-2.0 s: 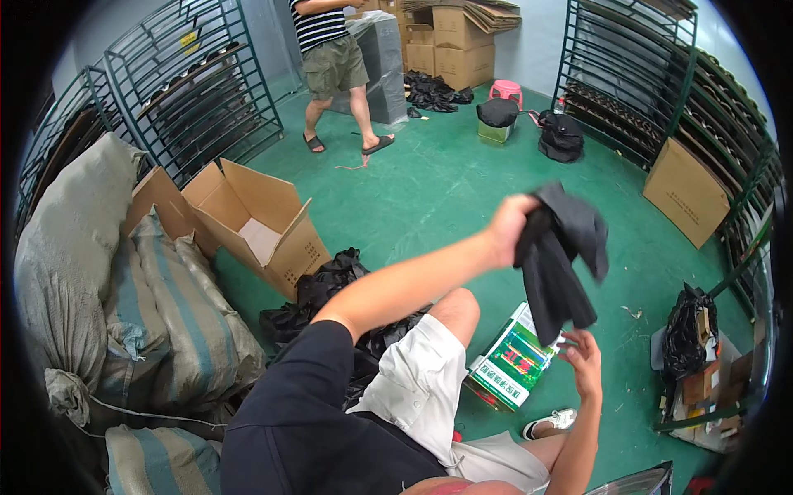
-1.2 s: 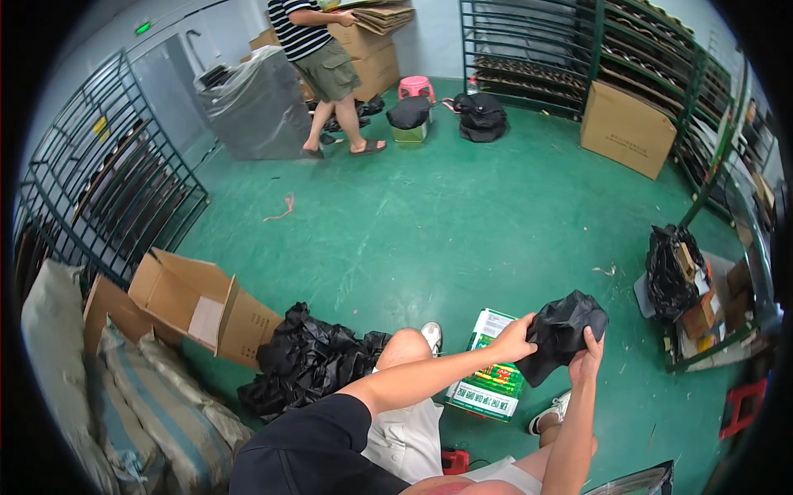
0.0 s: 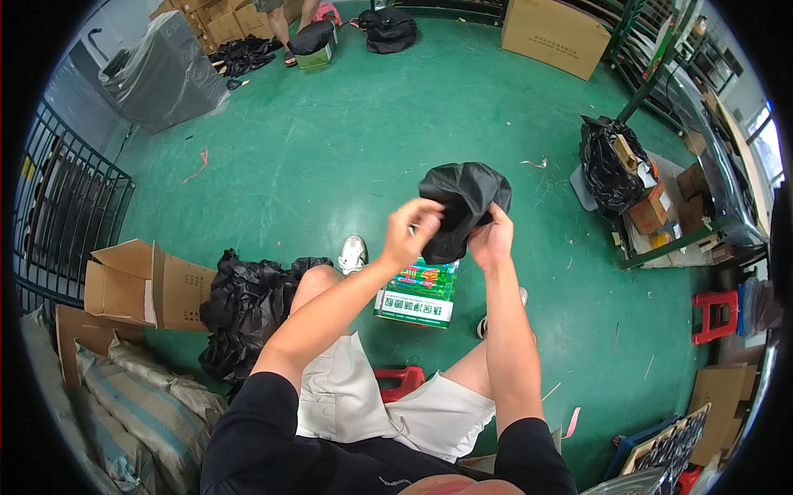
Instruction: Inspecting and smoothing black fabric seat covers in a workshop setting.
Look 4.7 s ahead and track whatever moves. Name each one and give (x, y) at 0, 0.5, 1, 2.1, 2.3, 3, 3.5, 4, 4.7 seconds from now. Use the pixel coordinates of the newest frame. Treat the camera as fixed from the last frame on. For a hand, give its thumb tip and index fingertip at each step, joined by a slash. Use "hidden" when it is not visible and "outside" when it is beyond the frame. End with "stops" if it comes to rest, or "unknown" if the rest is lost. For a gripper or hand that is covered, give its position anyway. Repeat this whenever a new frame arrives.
black fabric seat cover: (463, 204) (486, 251) (462, 212) (452, 236) (449, 235) (453, 226) (467, 239) (456, 236) (446, 233)
left hand: (436, 221)/(437, 208) (468, 212)/(480, 229) (432, 187)/(437, 157) (450, 210)/(462, 203) (448, 202)/(458, 215) (404, 159)/(425, 177) (433, 214)/(442, 205) (423, 190)/(436, 206) (408, 188)/(434, 177)
right hand: (491, 200)/(474, 192) (531, 227)/(510, 213) (507, 213)/(494, 205) (484, 223)/(478, 206) (489, 221)/(500, 202) (533, 218)/(523, 207) (517, 222)/(509, 213) (516, 215)/(499, 212) (523, 232)/(501, 214)

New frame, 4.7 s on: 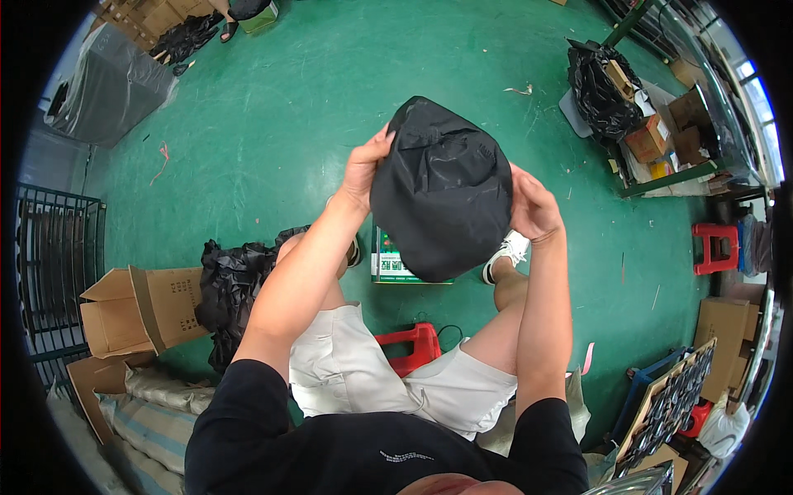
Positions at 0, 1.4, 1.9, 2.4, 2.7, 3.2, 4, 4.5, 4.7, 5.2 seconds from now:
black fabric seat cover: (440, 188) (469, 175) (449, 171) (446, 147) (427, 116) (420, 210) (418, 217) (428, 208) (423, 211) (421, 213)
left hand: (385, 142)/(415, 123) (407, 155)/(426, 156) (399, 153)/(413, 146) (397, 125)/(403, 116) (370, 129)/(371, 124) (377, 209)/(376, 206) (375, 224)/(372, 226) (374, 213)/(374, 216) (374, 222)/(372, 228) (373, 232)/(375, 241)
right hand: (532, 178)/(501, 156) (577, 160)/(533, 139) (505, 175)/(495, 158) (508, 146)/(505, 136) (492, 144)/(490, 137) (467, 210)/(469, 213) (466, 248)/(468, 252) (465, 228)/(465, 233) (464, 244)/(463, 247) (461, 245)/(462, 246)

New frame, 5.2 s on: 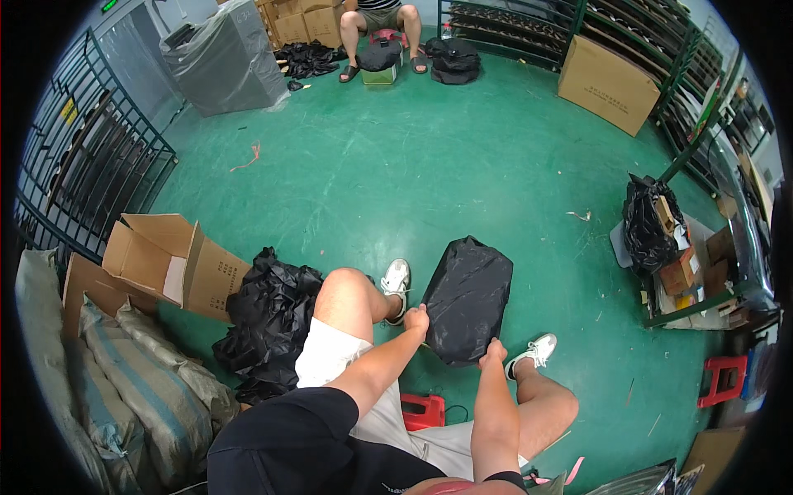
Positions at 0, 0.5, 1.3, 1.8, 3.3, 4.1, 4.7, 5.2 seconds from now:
left hand: (422, 303)/(420, 312) (455, 267)/(443, 259) (464, 244)/(457, 247) (457, 247)/(452, 247) (427, 318)/(419, 325) (428, 319)/(420, 321) (424, 319)/(419, 322) (428, 321)/(414, 311)
right hand: (491, 338)/(491, 340) (491, 344)/(489, 349) (493, 353)/(489, 358) (494, 355)/(489, 360) (485, 343)/(484, 346) (488, 349)/(487, 349) (488, 350)/(488, 351) (489, 338)/(504, 332)

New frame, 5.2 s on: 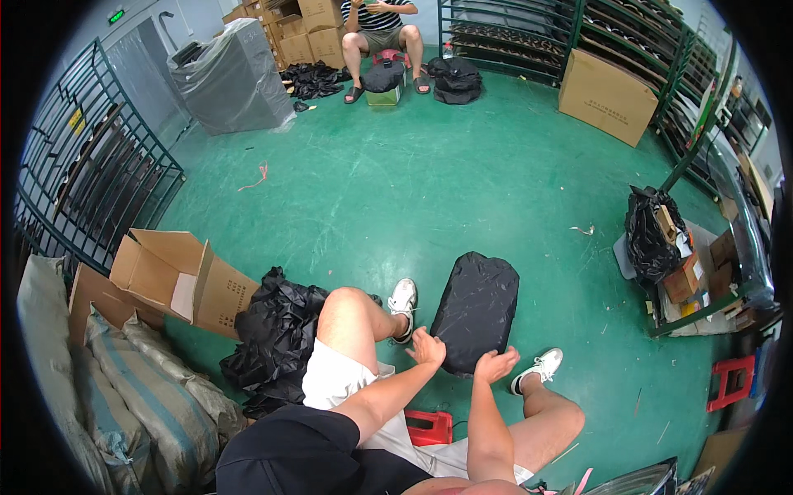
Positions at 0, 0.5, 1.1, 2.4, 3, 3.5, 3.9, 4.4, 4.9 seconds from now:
left hand: (435, 337)/(421, 327) (466, 341)/(466, 316) (465, 346)/(464, 320) (466, 346)/(464, 320) (465, 355)/(463, 330) (445, 355)/(455, 339) (439, 373)/(453, 345) (453, 366)/(457, 360) (463, 367)/(462, 361)
right hand: (496, 352)/(511, 347) (483, 349)/(504, 345) (481, 355)/(502, 349) (480, 353)/(503, 348) (485, 355)/(496, 354) (540, 323)/(548, 317) (532, 317)/(539, 309) (526, 314)/(533, 305) (526, 316)/(534, 305)

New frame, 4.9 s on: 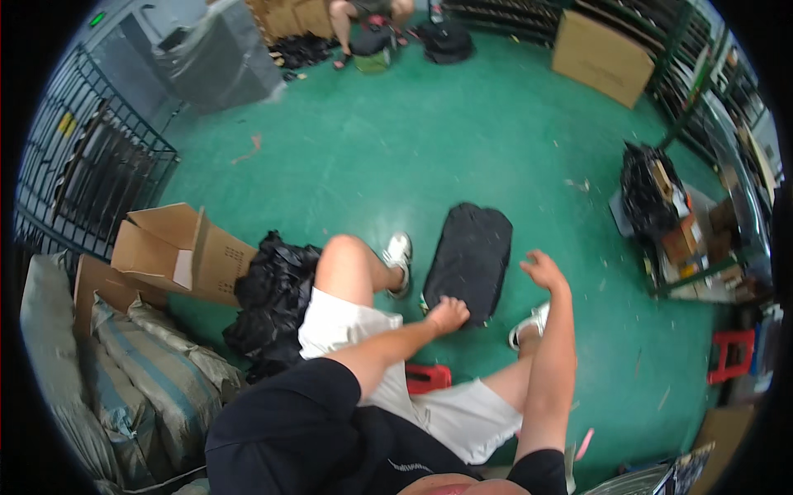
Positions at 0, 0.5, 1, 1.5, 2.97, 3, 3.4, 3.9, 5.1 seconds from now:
black fabric seat cover: hidden hidden hidden (308, 259) (255, 237) (254, 229) (356, 139) (560, 249) (505, 224)
left hand: (459, 319)/(458, 313) (454, 320)/(453, 313) (444, 325)/(445, 315) (312, 261)/(303, 259) (224, 214)/(228, 224) (229, 198)/(232, 209) (434, 122)/(403, 136) (521, 301)/(509, 283) (460, 155)/(480, 164)
right hand: (521, 266)/(528, 256) (521, 263)/(529, 253) (524, 266)/(531, 257) (517, 279)/(525, 268) (504, 274)/(511, 260) (503, 273)/(510, 259) (494, 251)/(491, 249) (562, 266)/(536, 255) (578, 221)/(541, 209)

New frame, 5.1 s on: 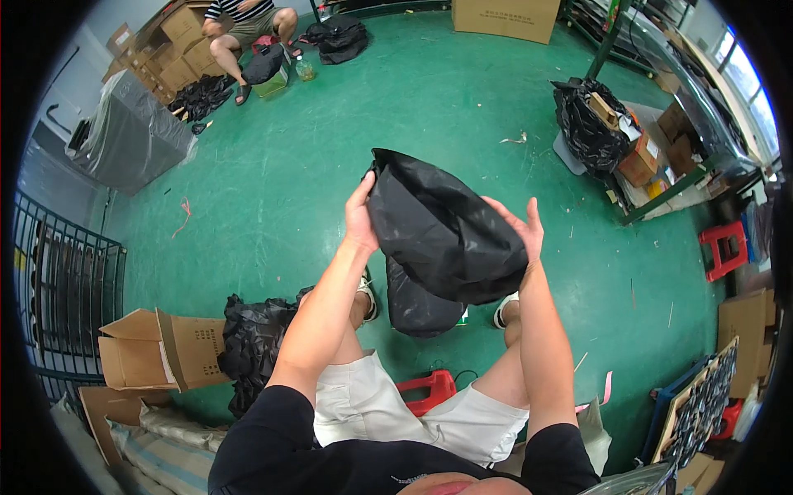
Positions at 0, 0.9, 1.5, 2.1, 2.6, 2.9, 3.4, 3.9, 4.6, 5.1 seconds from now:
black fabric seat cover: (446, 230) (436, 236) (468, 240) (472, 250) (482, 248) (487, 248) (466, 253) (450, 219) (470, 234) (449, 216)
left hand: (372, 172)/(398, 173) (401, 175)/(419, 186) (422, 187)/(444, 201) (443, 218)/(465, 213) (456, 216)/(470, 216) (446, 205)/(473, 214) (428, 212)/(452, 207) (362, 169)/(407, 159) (401, 175)/(446, 198) (386, 180)/(405, 169)
right hand: (528, 198)/(482, 197) (476, 221)/(475, 204) (530, 220)/(508, 211) (535, 236)/(508, 211) (536, 231)/(508, 211) (543, 221)/(521, 208) (513, 216)/(489, 220) (559, 219)/(500, 209) (540, 201)/(514, 202) (533, 218)/(505, 208)

